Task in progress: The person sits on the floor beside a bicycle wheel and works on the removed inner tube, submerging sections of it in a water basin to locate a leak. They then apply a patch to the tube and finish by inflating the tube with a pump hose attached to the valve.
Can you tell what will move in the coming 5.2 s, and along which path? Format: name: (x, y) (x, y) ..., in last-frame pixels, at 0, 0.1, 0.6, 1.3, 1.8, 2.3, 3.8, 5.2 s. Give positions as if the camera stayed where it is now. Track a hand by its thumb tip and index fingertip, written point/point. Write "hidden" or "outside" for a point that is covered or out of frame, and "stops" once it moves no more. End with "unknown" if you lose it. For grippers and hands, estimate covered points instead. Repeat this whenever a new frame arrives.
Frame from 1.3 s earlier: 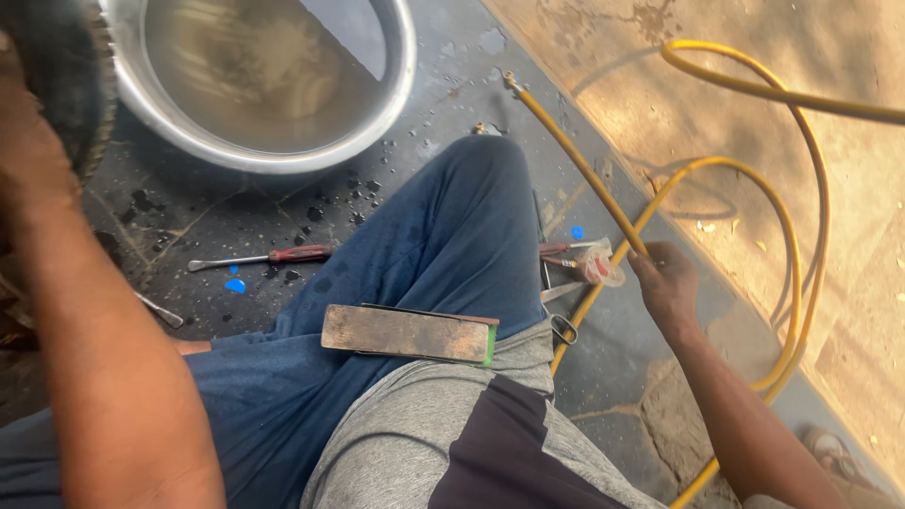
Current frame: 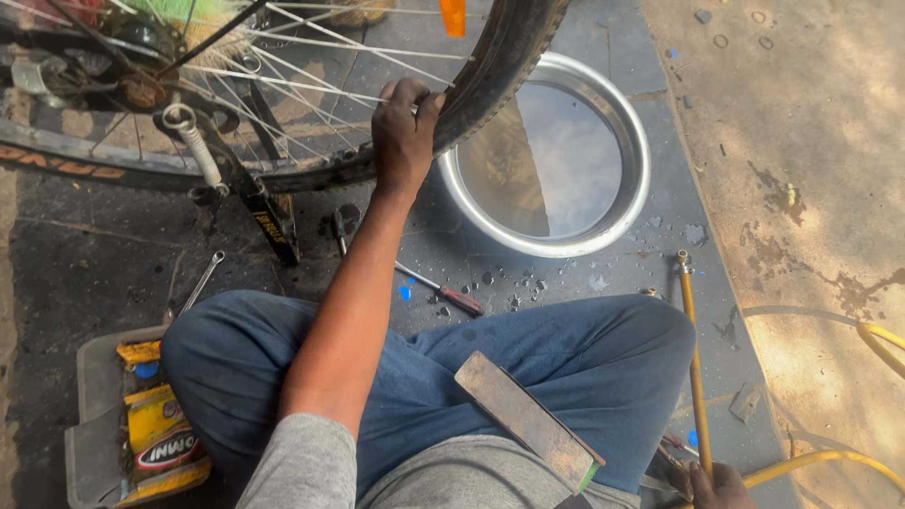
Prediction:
yellow air hose with metal nozzle: (699, 403) (698, 403) (698, 394) (688, 393) (758, 365) (535, 315) (431, 259) (423, 254)
left hand: (439, 97)/(428, 90) (438, 98)/(434, 86) (445, 95)/(432, 89) (434, 100)/(427, 96) (426, 108)/(425, 96) (431, 141)/(468, 153) (358, 114)/(373, 128) (338, 127)/(348, 158)
right hand: (684, 450)/(700, 448) (683, 450)/(698, 448) (681, 439)/(700, 448) (693, 445)/(682, 451) (767, 439)/(710, 425) (556, 387)/(564, 375) (448, 313)/(457, 306) (441, 302)/(449, 302)

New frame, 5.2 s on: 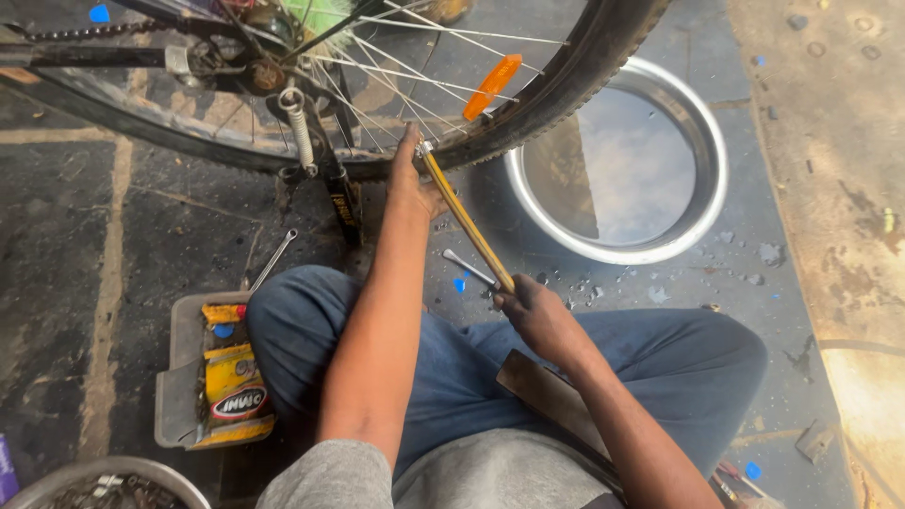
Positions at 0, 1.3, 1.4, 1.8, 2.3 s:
yellow air hose with metal nozzle: (484, 247) (465, 251) stops
bicycle rear wheel with orange reflector: (311, 49) (314, 53) (313, 54) (312, 52) (326, 32)
left hand: (412, 121)/(415, 152) (400, 118)/(408, 124) (398, 123)/(406, 128) (398, 127)/(404, 128) (402, 122)/(414, 129)
right hand: (498, 296)/(505, 297) (481, 300)/(487, 305) (482, 300)/(490, 303) (479, 304)/(487, 306) (478, 302)/(491, 310)

